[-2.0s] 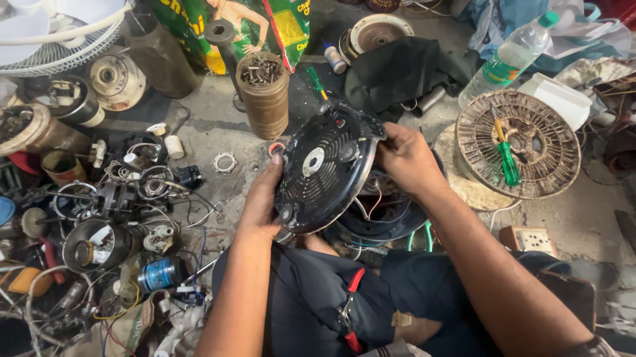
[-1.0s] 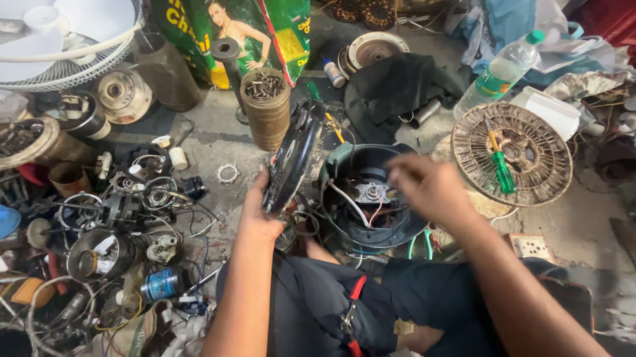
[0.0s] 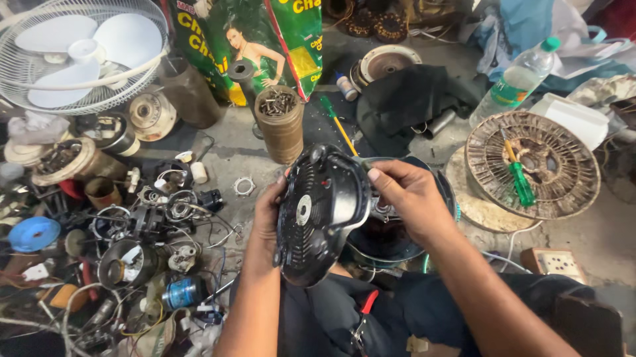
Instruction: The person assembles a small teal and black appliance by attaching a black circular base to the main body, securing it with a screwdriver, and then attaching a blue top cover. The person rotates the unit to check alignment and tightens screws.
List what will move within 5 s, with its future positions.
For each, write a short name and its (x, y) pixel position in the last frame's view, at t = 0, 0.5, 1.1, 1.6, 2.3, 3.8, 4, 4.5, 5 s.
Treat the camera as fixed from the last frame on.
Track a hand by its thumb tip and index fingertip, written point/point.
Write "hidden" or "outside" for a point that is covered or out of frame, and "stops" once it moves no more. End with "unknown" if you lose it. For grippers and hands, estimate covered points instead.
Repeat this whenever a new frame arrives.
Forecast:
black round vented base cover: (318, 213) (312, 208) (319, 223) (309, 226) (319, 221) (322, 216) (322, 216) (326, 216) (378, 190)
left hand: (284, 179)/(304, 173) (283, 180)/(308, 180) (277, 172)/(303, 168) (259, 160)/(280, 178) (279, 157)/(293, 171) (278, 158)/(298, 165) (283, 159)/(300, 165) (286, 157)/(306, 166) (315, 178)/(330, 177)
right hand: (373, 178)/(365, 174) (355, 183)/(343, 177) (359, 200)/(349, 202) (349, 219)/(340, 218) (356, 219)/(350, 214) (376, 196)/(368, 177) (371, 195)/(365, 178) (373, 198)/(363, 188) (464, 187)/(447, 170)

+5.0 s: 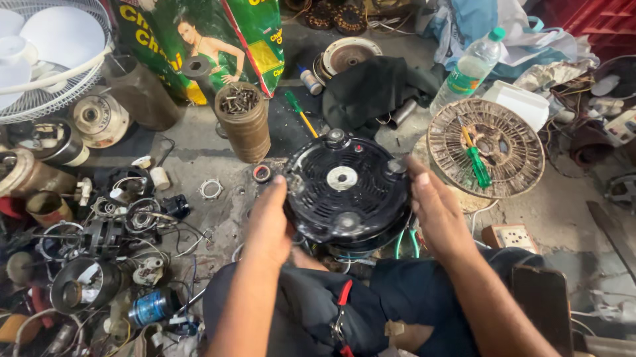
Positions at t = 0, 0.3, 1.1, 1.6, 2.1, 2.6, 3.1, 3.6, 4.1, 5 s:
black round vented base cover: (344, 186) (356, 185) (357, 185) (356, 192) (355, 190) (356, 191) (354, 184) (355, 182) (351, 179) (357, 184)
teal appliance body: (353, 236) (353, 236) (353, 236) (353, 236) (353, 236) (353, 236) (353, 236) (373, 234) (374, 233) (381, 230)
left hand: (279, 179)/(295, 177) (297, 185)/(304, 200) (324, 208)/(309, 201) (335, 235)/(302, 211) (333, 234)/(300, 206) (335, 234)/(302, 210) (354, 214)/(312, 170) (349, 233)/(327, 178) (339, 230)/(324, 170) (320, 183)/(312, 152)
right hand: (424, 177)/(408, 161) (434, 168)/(417, 158) (396, 164)/(401, 139) (382, 162)/(386, 139) (383, 154)/(380, 141) (382, 155)/(379, 140) (426, 162)/(407, 153) (420, 175)/(398, 170) (417, 174)/(402, 167) (373, 242)/(391, 225)

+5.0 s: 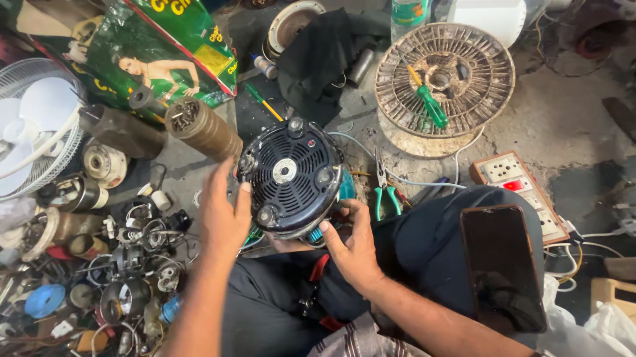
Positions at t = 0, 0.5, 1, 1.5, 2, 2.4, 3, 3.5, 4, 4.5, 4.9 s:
black round vented base cover: (287, 175) (285, 175) (276, 174) (286, 180) (286, 177) (283, 181) (278, 181) (280, 185) (280, 189) (280, 191) (259, 187)
teal appliance body: (320, 213) (323, 216) (320, 219) (313, 225) (305, 232) (299, 235) (290, 241) (293, 243) (291, 248) (304, 243) (306, 229)
left hand: (246, 186)/(229, 158) (304, 230)/(261, 203) (302, 234)/(260, 220) (307, 238)/(261, 219) (309, 233)/(262, 213) (313, 237)/(266, 215) (304, 239)/(232, 214) (308, 247)/(256, 228) (268, 250)/(241, 235) (286, 244)/(254, 214) (264, 232)/(235, 209)
right hand: (322, 226)/(340, 204) (322, 225)/(340, 201) (328, 220)/(344, 197) (346, 197)/(355, 172) (342, 168)/(344, 145) (348, 165)/(340, 147) (319, 179)/(325, 145) (305, 202)/(307, 164) (332, 177)/(334, 148) (331, 251)/(350, 227) (337, 242)/(355, 231)

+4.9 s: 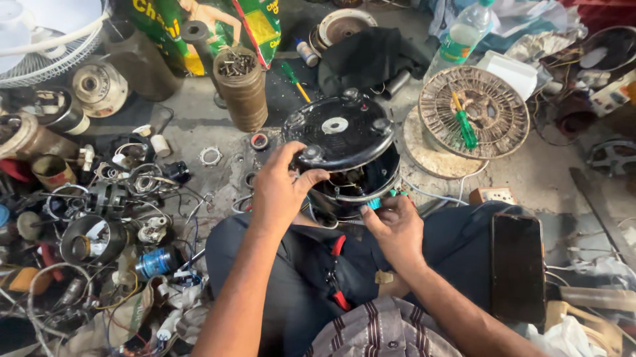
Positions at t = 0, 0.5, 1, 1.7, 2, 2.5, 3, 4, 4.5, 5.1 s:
black round vented base cover: (338, 131) (333, 138) (335, 138) (337, 130) (336, 130) (349, 140) (348, 141) (348, 142) (346, 146) (345, 148)
teal appliance body: (351, 186) (346, 193) (349, 190) (357, 192) (357, 192) (357, 197) (357, 195) (356, 196) (349, 198) (344, 202)
left hand: (331, 173)/(303, 146) (329, 183)/(303, 157) (332, 182)/(306, 155) (339, 187)/(307, 161) (338, 189)/(307, 163) (347, 196)/(318, 166) (346, 194)/(319, 163) (344, 192)/(319, 162) (307, 130)/(293, 118) (299, 136)/(295, 116)
right hand: (366, 209)/(381, 205) (359, 211)/(375, 207) (359, 207)/(377, 202) (369, 203)/(413, 154) (367, 195)/(400, 163) (372, 193)/(398, 171) (372, 195)/(412, 153) (372, 196)/(408, 140) (372, 201)/(399, 141) (369, 202)/(397, 143)

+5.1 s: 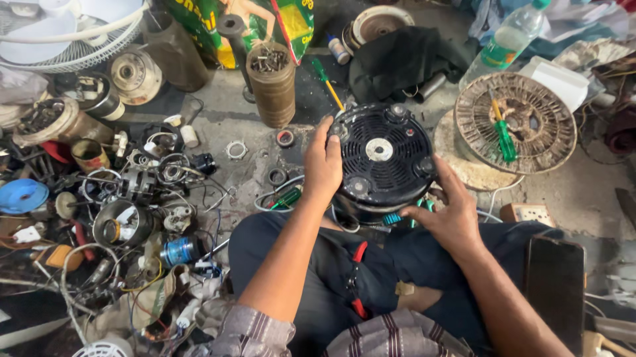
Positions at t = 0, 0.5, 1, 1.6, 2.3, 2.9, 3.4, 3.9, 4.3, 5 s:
black round vented base cover: (380, 154) (381, 149) (377, 151) (381, 149) (376, 152) (380, 151) (377, 148) (379, 155) (386, 149) (372, 140)
teal appliance body: (378, 211) (379, 210) (377, 207) (380, 203) (377, 207) (380, 207) (386, 203) (391, 212) (403, 206) (400, 195)
left hand: (333, 138)/(331, 118) (337, 134)/(331, 110) (332, 140)/(327, 119) (339, 131)/(332, 117) (333, 137)/(323, 128) (349, 139)/(336, 114) (386, 206)/(390, 175) (413, 183)/(404, 141) (417, 204)/(412, 140) (416, 191)/(403, 135)
right hand: (401, 212)/(436, 154) (400, 210)/(434, 155) (402, 211)/(434, 154) (402, 209)/(426, 155) (403, 213)/(420, 157) (405, 208)/(422, 156) (403, 206)/(420, 155) (403, 207)/(420, 160) (472, 154)/(477, 130) (426, 174)/(424, 154)

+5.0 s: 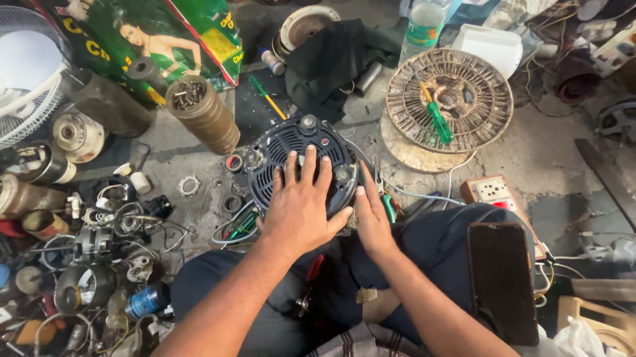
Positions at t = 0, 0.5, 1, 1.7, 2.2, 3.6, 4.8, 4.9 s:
short green-handled screwdriver: (434, 113) (439, 112) (503, 69) (380, 154) (370, 158) (352, 165) (346, 167) (351, 165)
left hand: (348, 213)/(324, 157) (358, 198)/(327, 164) (340, 197)/(326, 165) (345, 229)/(321, 166) stops
right hand: (362, 189)/(360, 166) (435, 134)/(454, 105) (517, 52)/(529, 56) (378, 159)/(385, 108) (367, 160)/(370, 112) (344, 164)/(335, 129) (346, 173)/(337, 125) (348, 169)/(341, 123)

